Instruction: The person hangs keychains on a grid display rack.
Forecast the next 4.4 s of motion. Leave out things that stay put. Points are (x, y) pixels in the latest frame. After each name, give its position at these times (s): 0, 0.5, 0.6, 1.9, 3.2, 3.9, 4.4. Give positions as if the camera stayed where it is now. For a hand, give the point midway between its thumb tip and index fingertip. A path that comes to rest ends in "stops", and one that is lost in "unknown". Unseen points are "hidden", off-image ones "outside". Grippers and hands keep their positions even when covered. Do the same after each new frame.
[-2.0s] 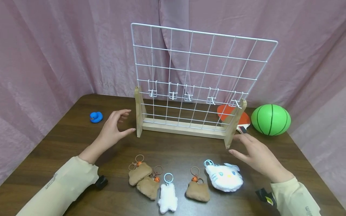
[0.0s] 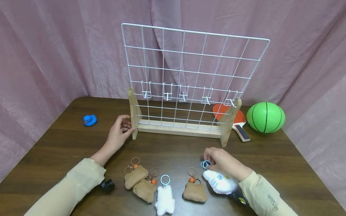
white Hello Kitty plush keychain: (221, 182) (221, 182) (222, 182) (219, 174) (215, 137) (220, 127) (224, 125)
right hand: (205, 163) (205, 163) (205, 163) (215, 150) (224, 124) (233, 110) (236, 106)

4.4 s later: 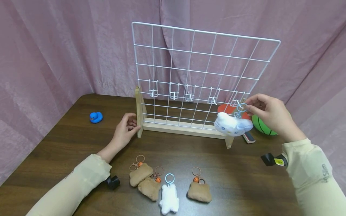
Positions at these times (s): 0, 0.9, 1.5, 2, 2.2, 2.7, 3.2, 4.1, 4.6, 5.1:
right hand: (243, 106) (241, 107) (242, 106) (238, 115) (234, 120) (226, 134) (215, 147) (202, 161) (198, 167) (196, 171)

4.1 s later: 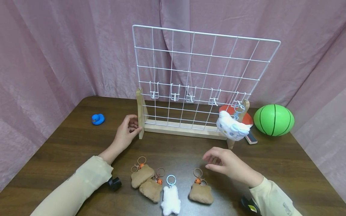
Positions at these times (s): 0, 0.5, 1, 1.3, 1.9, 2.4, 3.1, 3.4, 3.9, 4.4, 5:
brown plush keychain: (201, 193) (201, 193) (201, 193) (201, 193) (201, 193) (201, 193) (202, 193) (202, 193) (200, 188) (199, 173) (205, 159)
right hand: (203, 162) (199, 168) (197, 172) (196, 172) (197, 172) (198, 171) (199, 168) (199, 167) (201, 165) (205, 158) (211, 144)

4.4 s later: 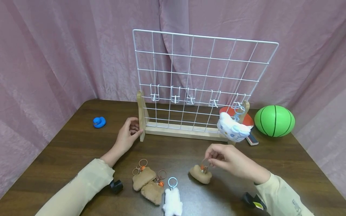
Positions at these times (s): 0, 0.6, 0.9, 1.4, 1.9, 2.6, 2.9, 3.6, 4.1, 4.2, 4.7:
brown plush keychain: (201, 175) (206, 160) (207, 154) (209, 144) (211, 135) (208, 126) (208, 124) stops
right hand: (206, 159) (212, 146) (215, 139) (218, 128) (219, 118) (218, 109) (217, 108) (217, 107) (217, 101) (217, 101) (210, 109)

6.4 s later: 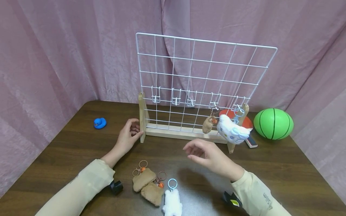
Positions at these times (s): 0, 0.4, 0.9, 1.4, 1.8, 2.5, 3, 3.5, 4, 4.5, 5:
white bear plush keychain: (172, 203) (172, 203) (172, 203) (172, 203) (172, 203) (172, 203) (172, 203) (178, 190) (187, 171) (190, 159) (190, 149)
right hand: (185, 153) (180, 162) (176, 172) (172, 178) (170, 182) (173, 182) (176, 178) (185, 168) (190, 155) (193, 144) (194, 131)

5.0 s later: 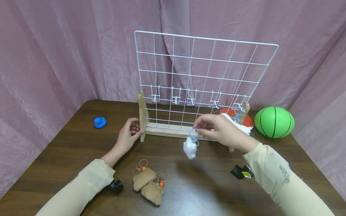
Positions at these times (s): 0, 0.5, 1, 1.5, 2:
white bear plush keychain: (190, 148) (191, 139) (190, 125) (190, 121) (189, 121)
right hand: (194, 130) (196, 119) (196, 106) (194, 104) (193, 103)

